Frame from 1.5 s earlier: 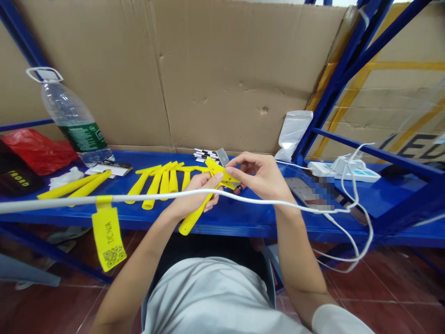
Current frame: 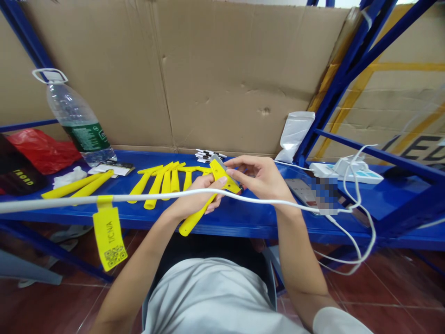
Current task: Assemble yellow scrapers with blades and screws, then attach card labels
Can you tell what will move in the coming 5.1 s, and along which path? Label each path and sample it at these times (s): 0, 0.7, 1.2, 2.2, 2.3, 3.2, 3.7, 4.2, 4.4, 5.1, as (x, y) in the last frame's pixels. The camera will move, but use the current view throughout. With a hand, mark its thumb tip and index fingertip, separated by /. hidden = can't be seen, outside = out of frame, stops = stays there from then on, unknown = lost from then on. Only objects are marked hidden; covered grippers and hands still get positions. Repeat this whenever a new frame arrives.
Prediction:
yellow scraper: (207, 194) (208, 195) (206, 194) (206, 194) (206, 194) (192, 186) (187, 182) (190, 184) stops
metal scraper blade: (227, 172) (226, 171) (224, 169) (225, 171) (225, 170) (208, 157) (198, 152) (203, 153) (205, 154) (208, 157)
left hand: (234, 180)/(219, 194) (229, 175)/(218, 191) (227, 178)/(218, 191) (227, 180)/(219, 191) (227, 180)/(219, 192) (215, 166)/(204, 179) (205, 158)/(198, 174) (210, 162)/(202, 174) (211, 163)/(204, 175) (213, 165)/(206, 177)
right hand: (224, 171)/(223, 167) (224, 171)/(220, 167) (224, 171)/(220, 169) (226, 171)/(221, 169) (226, 171)/(221, 169) (234, 164)/(230, 165) (232, 188)/(227, 189) (232, 188)/(229, 190) (234, 189)/(230, 191) (230, 194)/(228, 193)

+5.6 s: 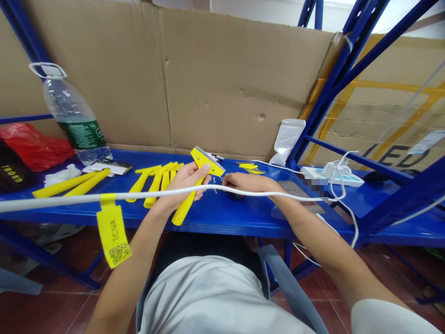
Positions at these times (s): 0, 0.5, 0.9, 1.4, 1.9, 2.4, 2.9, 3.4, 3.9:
left hand: (214, 165)/(207, 176) (213, 162)/(205, 176) (213, 163)/(205, 178) (219, 167)/(208, 177) stops
right hand: (229, 191)/(228, 193) (220, 170)/(221, 172) (221, 164)/(225, 163) (214, 170)/(216, 170) (212, 174)/(215, 175) (211, 178)/(217, 172) (217, 163)/(220, 165) (223, 185)/(225, 187) (228, 189)/(226, 189)

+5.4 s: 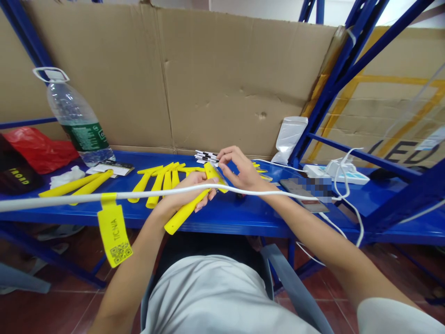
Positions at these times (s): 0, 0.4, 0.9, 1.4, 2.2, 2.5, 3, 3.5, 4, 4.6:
left hand: (227, 179)/(214, 191) (225, 185)/(213, 196) (221, 188)/(213, 195) (223, 188)/(214, 199) (227, 187)/(215, 199) (225, 188)/(214, 199) (222, 189)/(213, 197) (224, 188)/(214, 198) (222, 189)/(214, 196) (226, 188)/(215, 196)
right hand: (221, 166)/(221, 167) (215, 175)/(214, 176) (213, 177)/(216, 178) (212, 183)/(212, 172) (211, 181)/(213, 169) (211, 179)/(215, 178) (213, 177)/(216, 179) (213, 180)/(216, 179) (215, 176)/(216, 178) (213, 181)/(216, 180)

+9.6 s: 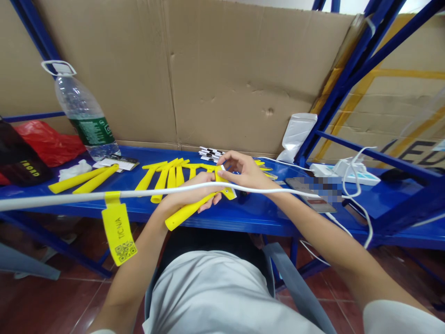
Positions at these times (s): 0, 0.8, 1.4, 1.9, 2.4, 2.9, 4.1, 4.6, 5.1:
yellow scraper: (200, 197) (203, 193) (223, 168) (226, 165) (226, 163) (225, 163) (196, 166) (196, 165) (200, 167)
metal scraper blade: hidden (221, 165) (233, 159) (237, 158) (237, 156) (236, 155) (209, 130) (210, 129) (214, 137)
left hand: (229, 186)/(221, 196) (234, 174)/(221, 188) (220, 178)/(231, 155) (219, 178)/(239, 169) (219, 180)/(240, 169) (222, 177)/(239, 165) (202, 158)/(198, 139) (203, 156)/(199, 138) (208, 155)/(204, 140)
right hand: (216, 175)/(219, 166) (216, 169)/(222, 178) (224, 157)/(233, 167) (227, 157)/(233, 163) (229, 155)/(236, 163) (230, 146)/(231, 159) (237, 189)/(237, 188) (230, 168)/(231, 169) (239, 145)/(235, 147)

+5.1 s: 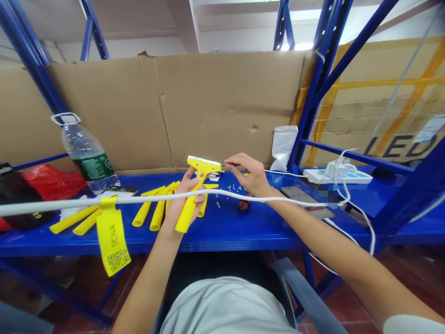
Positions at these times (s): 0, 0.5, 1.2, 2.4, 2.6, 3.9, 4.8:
yellow scraper: (195, 189) (201, 194) (202, 193) (200, 192) (199, 193) (201, 194) (207, 198)
metal scraper blade: (204, 161) (209, 166) (211, 165) (208, 163) (208, 162) (210, 166) (215, 168)
left hand: (201, 178)/(196, 164) (208, 182)/(204, 171) (209, 182)/(206, 169) (203, 180)/(199, 165) (203, 180)/(199, 165) (206, 181)/(203, 168) (216, 185)/(211, 172)
right hand: (228, 165)/(225, 167) (221, 175)/(222, 174) (219, 178)/(224, 174) (221, 180)/(226, 178) (228, 204)/(229, 200) (228, 164)/(222, 162) (224, 172)/(220, 175)

